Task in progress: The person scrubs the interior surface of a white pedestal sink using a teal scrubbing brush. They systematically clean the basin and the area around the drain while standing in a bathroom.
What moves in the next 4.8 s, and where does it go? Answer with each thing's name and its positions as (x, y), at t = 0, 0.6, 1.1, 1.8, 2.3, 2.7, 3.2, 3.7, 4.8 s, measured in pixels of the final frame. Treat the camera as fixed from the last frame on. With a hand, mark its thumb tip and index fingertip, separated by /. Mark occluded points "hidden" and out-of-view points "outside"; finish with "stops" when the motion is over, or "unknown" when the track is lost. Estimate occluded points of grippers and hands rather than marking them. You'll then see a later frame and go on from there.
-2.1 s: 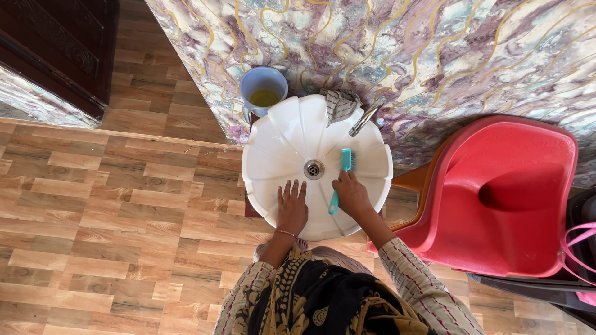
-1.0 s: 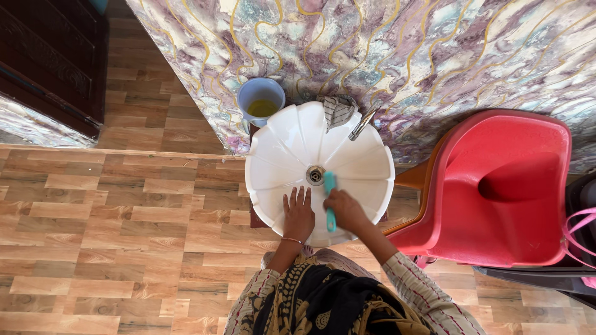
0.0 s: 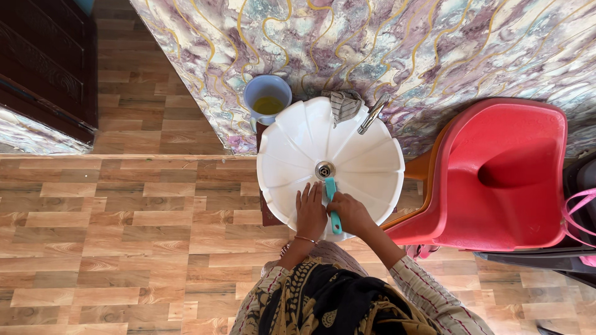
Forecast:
teal scrubbing brush: (332, 206) (339, 190) (338, 194) (334, 201) (339, 192) (340, 194) (344, 190) (344, 194) (339, 197)
left hand: (320, 206)/(319, 183) (317, 208)/(316, 187) (317, 207)/(315, 187) (317, 207)/(316, 187) (316, 208)/(316, 189) (316, 207)/(315, 188) (317, 208)/(316, 189) (317, 208)/(312, 188) (316, 210)/(309, 191)
right hand: (338, 219)/(332, 216) (339, 200)/(335, 198) (340, 205)/(335, 202) (332, 211)/(329, 207) (337, 202)/(335, 201) (338, 204)/(337, 202) (344, 200)/(342, 199) (345, 204)/(343, 202) (343, 207)/(339, 205)

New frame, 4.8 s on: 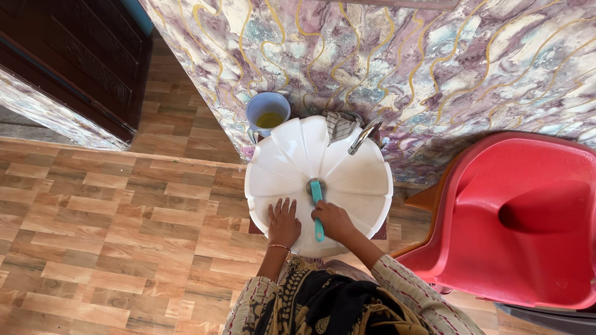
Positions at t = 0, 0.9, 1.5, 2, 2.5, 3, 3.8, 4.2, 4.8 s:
teal scrubbing brush: (318, 210) (320, 210) (315, 212) (315, 207) (312, 214) (312, 219) (310, 220) (308, 217) (306, 213)
right hand: (320, 221)/(316, 219) (331, 227)/(321, 220) (325, 226)/(316, 222) (324, 222)/(316, 217) (316, 225)/(310, 223) (318, 230)/(312, 228) (312, 233)/(306, 229) (311, 229)/(306, 225) (302, 224)/(301, 220)

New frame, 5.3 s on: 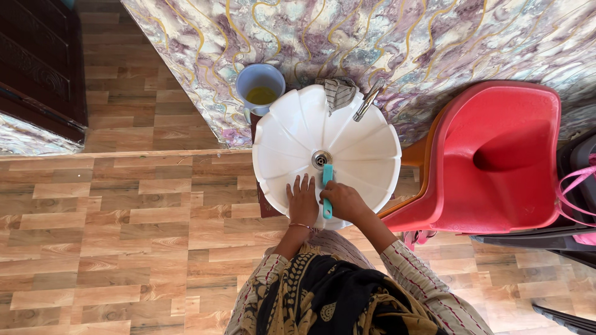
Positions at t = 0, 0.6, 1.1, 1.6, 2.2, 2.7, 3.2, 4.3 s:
teal scrubbing brush: (328, 192) (327, 201) (329, 193) (330, 192) (327, 199) (333, 187) (336, 185) (343, 184)
right hand: (324, 203)/(323, 201) (323, 212)/(323, 210) (327, 203)/(324, 200) (327, 202)/(324, 200) (327, 208)/(324, 206) (331, 195)/(329, 193) (336, 195)/(332, 193) (345, 193)/(342, 191)

